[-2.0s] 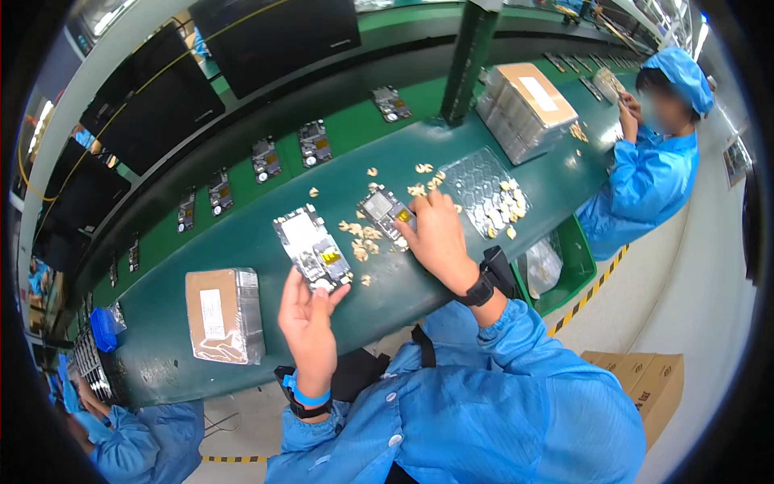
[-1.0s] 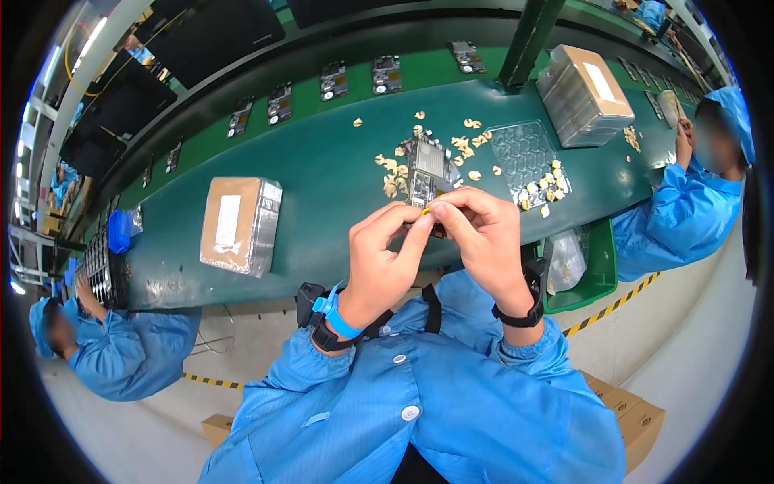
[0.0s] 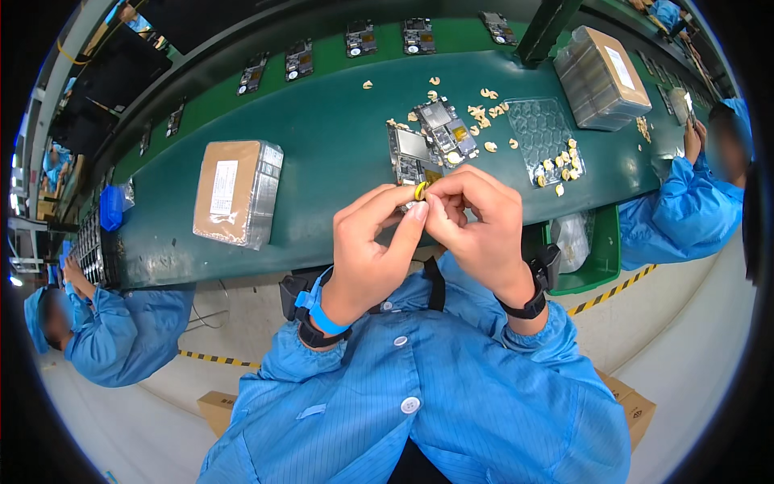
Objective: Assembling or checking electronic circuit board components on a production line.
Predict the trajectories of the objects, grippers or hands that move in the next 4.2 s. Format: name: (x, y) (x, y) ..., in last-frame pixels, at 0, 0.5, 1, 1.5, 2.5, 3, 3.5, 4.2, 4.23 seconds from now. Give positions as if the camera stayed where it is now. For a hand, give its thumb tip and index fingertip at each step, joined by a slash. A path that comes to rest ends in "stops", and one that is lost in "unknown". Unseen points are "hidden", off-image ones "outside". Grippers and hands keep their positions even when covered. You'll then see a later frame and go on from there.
black circuit board: (414, 163) (413, 171) (423, 174) (433, 169) (444, 154) (444, 152) (430, 150) (442, 28) (442, 28)
yellow-rimmed round pad: (421, 191) (413, 185) (418, 191) (430, 197) (414, 197) (411, 196) (404, 190) (439, 39) (439, 39)
left hand: (417, 203)/(420, 192) (405, 188)/(413, 187) (407, 191)/(420, 194) (405, 200)/(410, 161) (401, 202)/(409, 167) (403, 202)/(406, 167) (393, 187)/(395, 160) (375, 188)/(380, 163) (375, 190)/(380, 166)
right hand: (431, 205)/(435, 195) (446, 167)/(448, 160) (435, 201)/(430, 186) (439, 199)/(439, 196) (424, 207)/(432, 206) (422, 204)/(428, 201) (451, 172)/(461, 171) (434, 30)/(447, 32) (433, 32)/(446, 33)

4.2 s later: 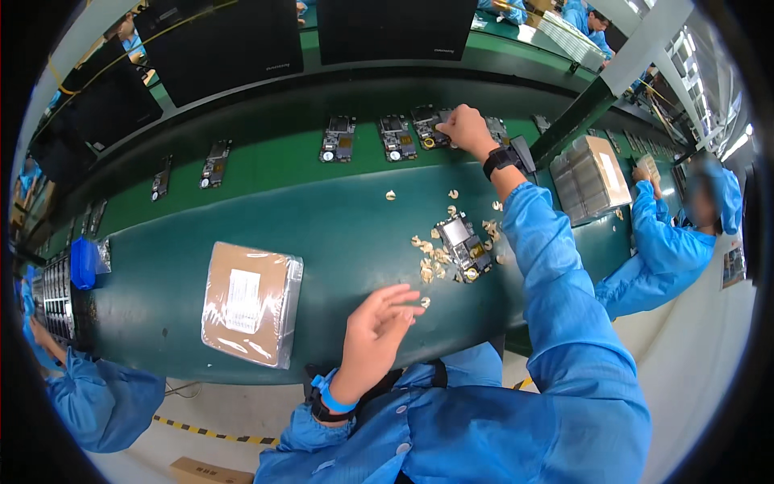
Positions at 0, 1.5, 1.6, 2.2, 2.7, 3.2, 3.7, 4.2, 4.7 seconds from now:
black circuit board: hidden (439, 269) (442, 271) (518, 327) (498, 322) (490, 313) (475, 317) (462, 309) (471, 318)
yellow-rimmed round pad: hidden hidden hidden (492, 332) (471, 335) (471, 331) (451, 324) (438, 314) (456, 324)
left hand: (407, 311)/(408, 285) (414, 308)/(420, 295) (414, 309)/(421, 301) (486, 336)/(487, 334) (464, 338)/(470, 337) (464, 340)/(466, 330) (443, 328)/(451, 325) (429, 316)/(440, 318) (450, 330)/(457, 329)
right hand: (439, 127)/(451, 129) (554, 259)/(553, 252) (556, 258)/(555, 251) (503, 324)/(503, 310) (489, 343)/(489, 335) (479, 345)/(484, 337) (486, 319)/(487, 312) (484, 282)/(481, 275) (468, 331)/(470, 326)

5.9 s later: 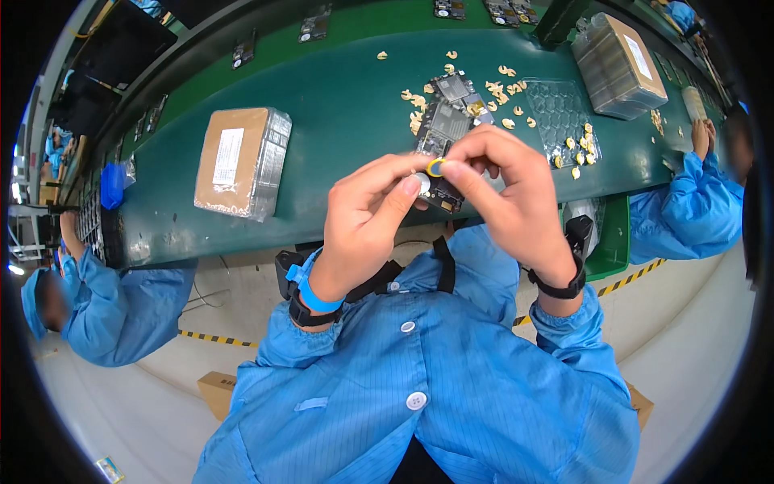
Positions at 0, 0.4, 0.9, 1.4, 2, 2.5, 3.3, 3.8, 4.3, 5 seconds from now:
black circuit board: (443, 143) (448, 135) (445, 134) (444, 134) (441, 138) (440, 136) (447, 63) outside (478, 1) (478, 1)
black circuit board: (314, 24) (314, 24) (314, 24) (314, 24) (314, 24) (314, 24) (314, 24) (314, 24) (350, 6) (464, 103)
yellow-rimmed round pad: (437, 167) (418, 181) (413, 184) (408, 178) (406, 182) (404, 178) (427, 100) (469, 48) (502, 10) (502, 10)
left hand: (420, 183)/(434, 163) (406, 168)/(415, 136) (405, 169)/(416, 133) (410, 173)/(413, 129) (405, 173)/(409, 130) (400, 166)/(403, 123) (386, 158)/(372, 108) (372, 171)/(378, 147) (352, 128)/(356, 114) (360, 138)/(348, 101)
right hand: (450, 170)/(455, 165) (440, 172)/(447, 168) (434, 172)/(440, 168) (430, 177)/(438, 169) (431, 190)/(431, 177) (449, 179)/(449, 144) (465, 95)/(470, 59) (434, 0)/outside (364, 56)/(372, 27) (560, 147)/(560, 148)

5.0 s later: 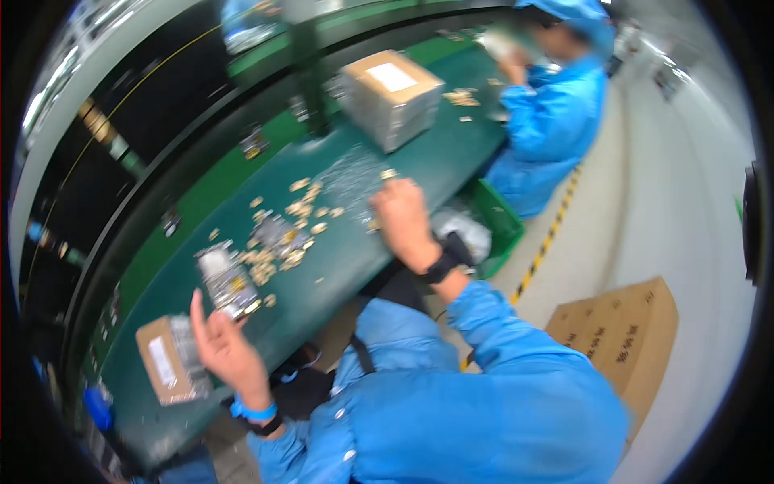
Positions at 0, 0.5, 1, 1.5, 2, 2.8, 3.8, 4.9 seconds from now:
black circuit board: (229, 281) (298, 336) (300, 317) (274, 316) (261, 320) (253, 318) (246, 306) (248, 305)
yellow-rimmed round pad: hidden hidden (286, 320) (284, 330) (257, 329) (251, 328) (253, 337) (249, 339)
left hand: (222, 315)/(203, 293) (280, 330)/(281, 326) (283, 326)/(293, 322) (278, 333)/(285, 329) (250, 333)/(258, 328) (252, 333)/(259, 328) (241, 338)/(240, 312) (247, 340)/(238, 317)
right hand: (378, 205)/(380, 205) (286, 326)/(295, 314) (296, 324)/(296, 316) (298, 332)/(293, 327) (282, 319)/(279, 314) (266, 328)/(256, 326) (260, 332)/(263, 324) (270, 340)/(254, 334)

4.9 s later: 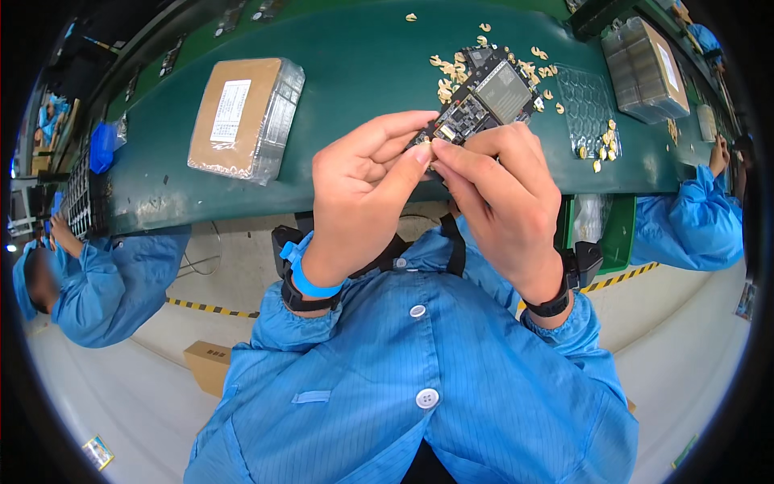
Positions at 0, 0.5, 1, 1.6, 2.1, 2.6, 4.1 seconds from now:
black circuit board: (478, 111) (475, 109) (466, 115) (474, 98) (475, 101) (477, 100) outside
yellow-rimmed round pad: (427, 148) (424, 147) (418, 149) (429, 148) (428, 152) (430, 152) outside
left hand: (423, 147)/(431, 112) (418, 149)/(427, 113) (413, 145)/(419, 109) (425, 146)/(429, 105) (425, 154)/(430, 111) (425, 156)/(430, 112) (378, 129)/(379, 101)
right hand: (450, 170)/(450, 148) (446, 167)/(447, 153) (482, 156)/(476, 135) (464, 166)/(445, 139) (463, 168)/(444, 145) (464, 170)/(445, 146) outside

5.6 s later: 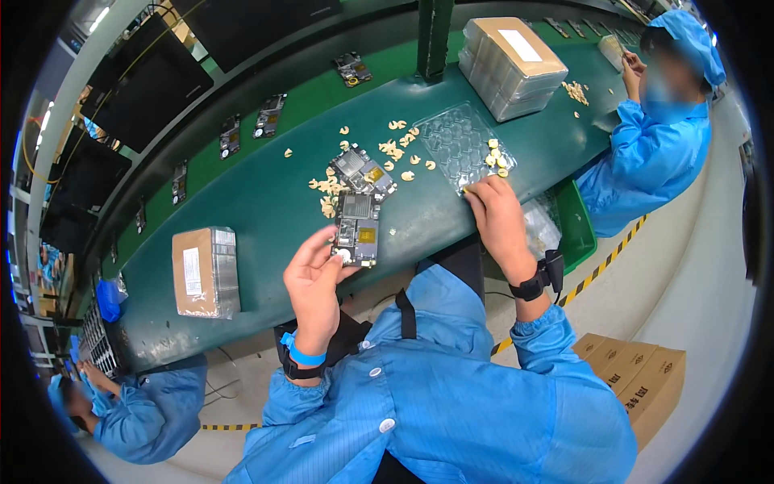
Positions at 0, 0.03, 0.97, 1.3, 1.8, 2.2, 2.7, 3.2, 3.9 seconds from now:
black circuit board: (357, 229) (358, 230) (363, 245) (359, 242) (349, 234) (323, 244) (316, 243) (318, 244) (322, 227)
yellow-rimmed round pad: (467, 190) (467, 191) (353, 262) (349, 264) (341, 264) (307, 257) (307, 259) (312, 262) (308, 270)
left hand: (337, 255)/(335, 228) (337, 256)/(338, 233) (342, 262)/(352, 259) (341, 265)/(351, 262) (339, 271)/(343, 263) (299, 261)/(309, 257) (299, 261)/(310, 258) (308, 271)/(315, 259) (298, 270)/(301, 239)
right hand: (470, 200)/(474, 190) (471, 198)/(475, 189) (369, 268)/(369, 260) (366, 272)/(364, 267) (356, 276)/(357, 270) (363, 199)/(375, 201) (329, 259)/(315, 253) (326, 267)/(325, 259) (317, 267)/(326, 263)

